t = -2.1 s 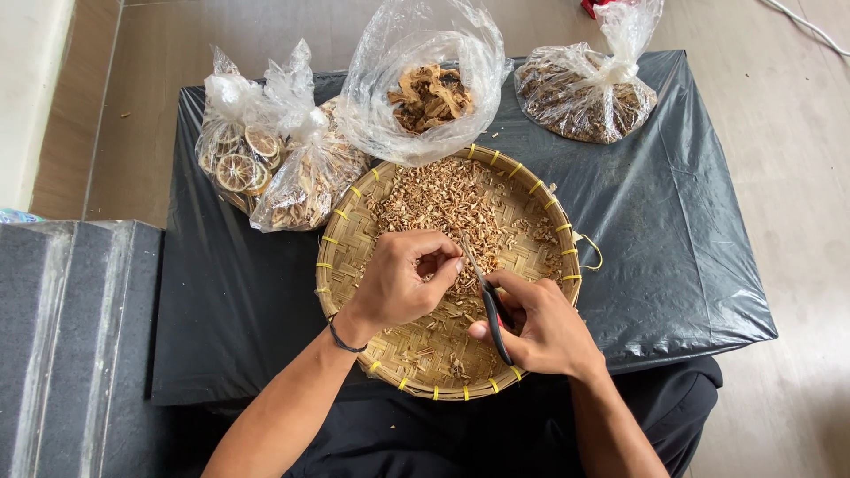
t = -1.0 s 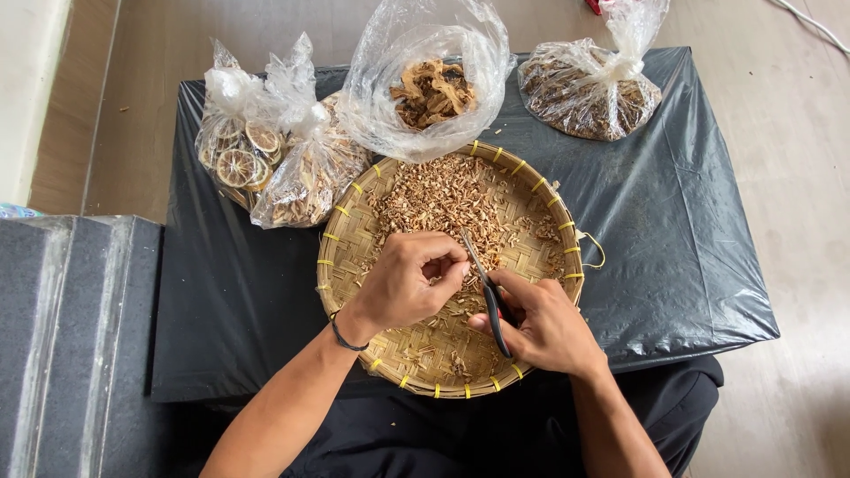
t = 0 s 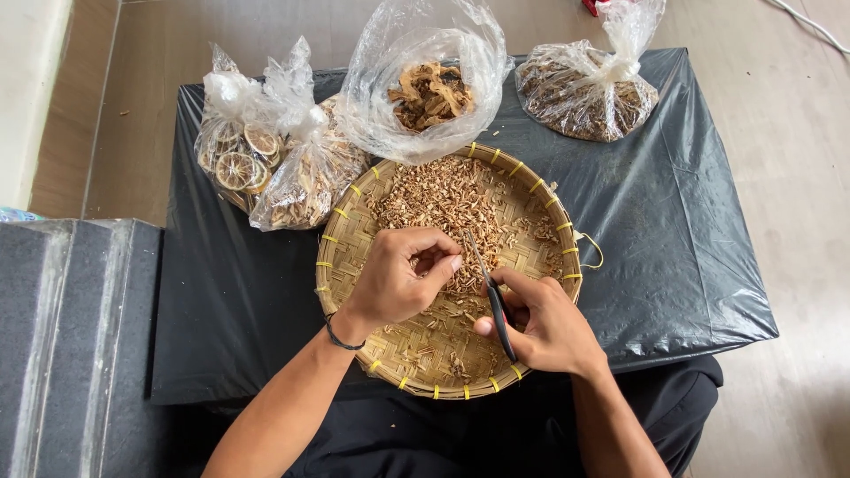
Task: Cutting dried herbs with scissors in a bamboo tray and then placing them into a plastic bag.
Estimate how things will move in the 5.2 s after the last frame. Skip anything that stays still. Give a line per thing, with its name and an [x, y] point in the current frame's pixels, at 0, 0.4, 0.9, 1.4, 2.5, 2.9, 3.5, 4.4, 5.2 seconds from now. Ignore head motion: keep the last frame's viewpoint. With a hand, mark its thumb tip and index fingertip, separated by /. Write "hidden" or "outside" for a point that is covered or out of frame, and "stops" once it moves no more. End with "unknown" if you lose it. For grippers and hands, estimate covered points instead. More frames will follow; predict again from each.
left hand: [451, 257]/[460, 270] [460, 259]/[464, 272] [462, 254]/[463, 271] [463, 259]/[458, 280] [457, 268]/[455, 287] [454, 264]/[455, 285] [456, 262]/[456, 278] [456, 269]/[460, 289] [457, 263]/[456, 286]

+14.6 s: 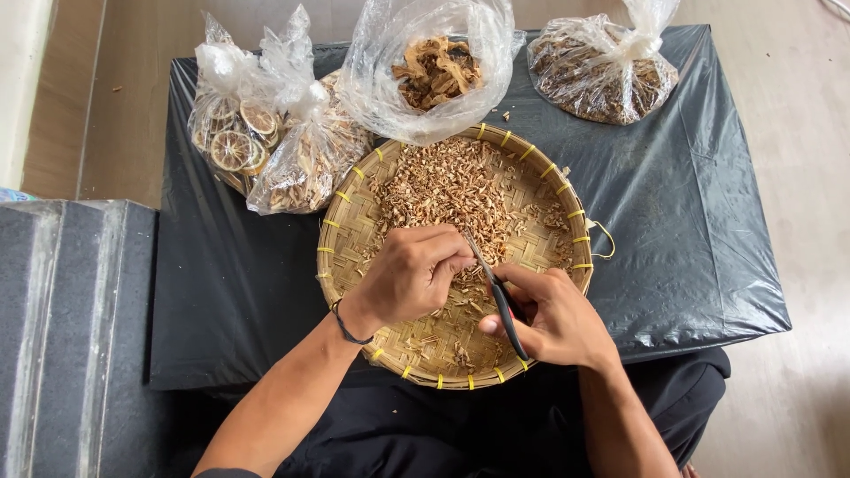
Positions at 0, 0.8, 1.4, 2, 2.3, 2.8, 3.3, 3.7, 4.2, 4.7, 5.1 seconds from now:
black and red scissors: [495, 285] [497, 288] [520, 287] [559, 276] [562, 269] [572, 280] [575, 302] [534, 290] [499, 295] [460, 325] [460, 325]
clear plastic bag of large brown dried herb slices: [433, 69] [433, 69] [433, 69] [433, 69] [433, 69] [433, 69] [433, 69] [425, 54] [425, 58] [392, 62] [399, 85]
left hand: [468, 250]/[468, 272] [470, 247]/[468, 273] [461, 240]/[470, 229] [508, 136]/[518, 124] [512, 119]/[512, 114] [518, 117]/[518, 130] [456, 193]/[453, 194] [392, 131]/[392, 112] [397, 146]/[396, 153] [363, 172]/[368, 175] [387, 184]/[378, 197]
right hand: [483, 323]/[482, 298] [483, 323]/[483, 301] [491, 309]/[492, 281] [521, 299]/[508, 274] [521, 297]/[510, 275] [527, 301]/[514, 275] [525, 319]/[528, 263] [543, 308]/[539, 266] [524, 315]/[534, 308] [525, 305]/[525, 262] [504, 42]/outside

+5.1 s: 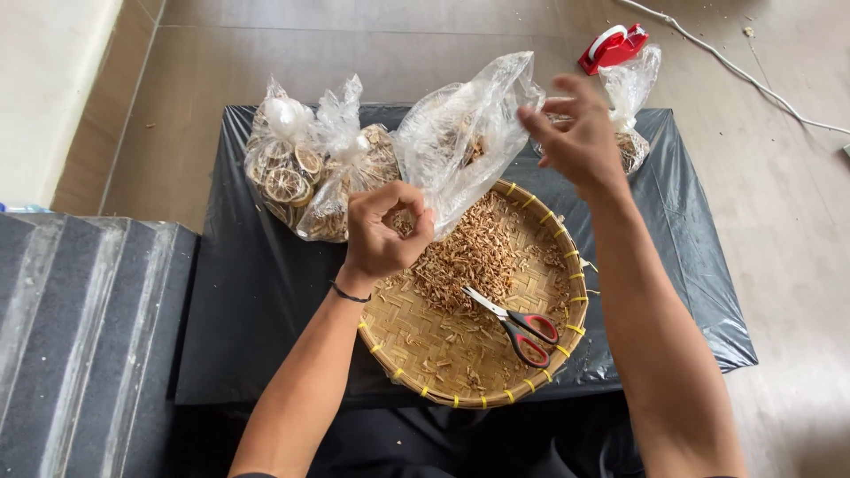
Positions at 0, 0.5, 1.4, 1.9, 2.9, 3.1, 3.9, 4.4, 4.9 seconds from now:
clear plastic bag of large brown dried herb slices: [458, 139] [479, 131] [479, 162] [532, 143] [523, 184] [518, 201] [477, 232] [524, 206] [509, 217]
left hand: [427, 215]/[421, 225] [346, 160]/[349, 164] [448, 235]/[453, 259] [443, 214]/[429, 173] [455, 219]/[451, 204] [458, 222]/[453, 208] [442, 191]/[451, 180] [459, 253]/[474, 213] [455, 249]/[452, 253]
right hand: [521, 113]/[551, 81] [675, 89]/[673, 104] [454, 156]/[472, 104] [517, 142]/[515, 123] [541, 145]/[505, 159] [588, 139]/[565, 124] [478, 264]/[471, 271] [494, 217]/[500, 251] [488, 230]/[476, 253]

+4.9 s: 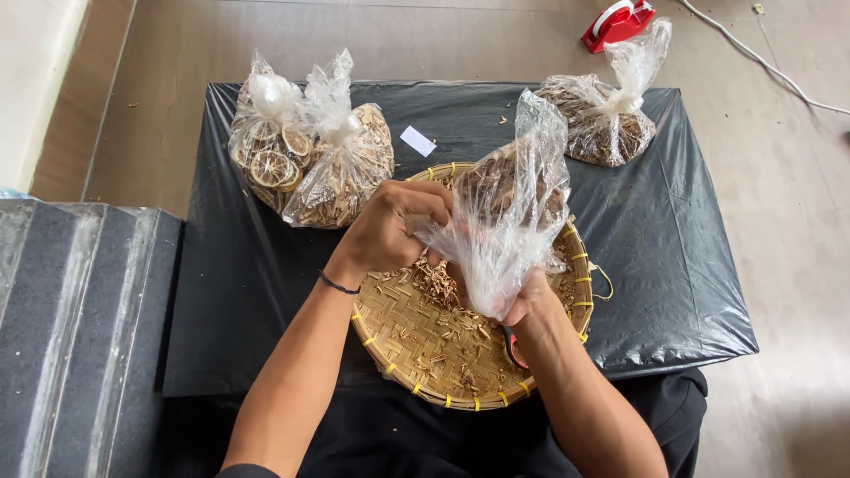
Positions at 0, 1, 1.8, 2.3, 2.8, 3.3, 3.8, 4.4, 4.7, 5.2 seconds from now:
clear plastic bag of large brown dried herb slices: [507, 206] [491, 203] [487, 197] [481, 184] [467, 185] [457, 203] [466, 207] [464, 229] [467, 245] [467, 259]
left hand: [451, 240]/[447, 245] [437, 228]/[451, 228] [434, 245]/[452, 227] [441, 219]/[436, 224] [437, 233]/[439, 236] [458, 250]/[478, 242] [425, 256]/[467, 217] [453, 229]/[479, 204] [459, 222]/[482, 202] [470, 244]/[464, 239]
right hand: [485, 219]/[473, 243] [505, 221]/[470, 239] [497, 224]/[483, 221] [494, 217]/[489, 210] [508, 204]/[522, 189] [483, 214]/[493, 204] [502, 252]/[468, 221] [467, 257]/[474, 219] [472, 232]/[491, 197] [466, 243]/[483, 220]

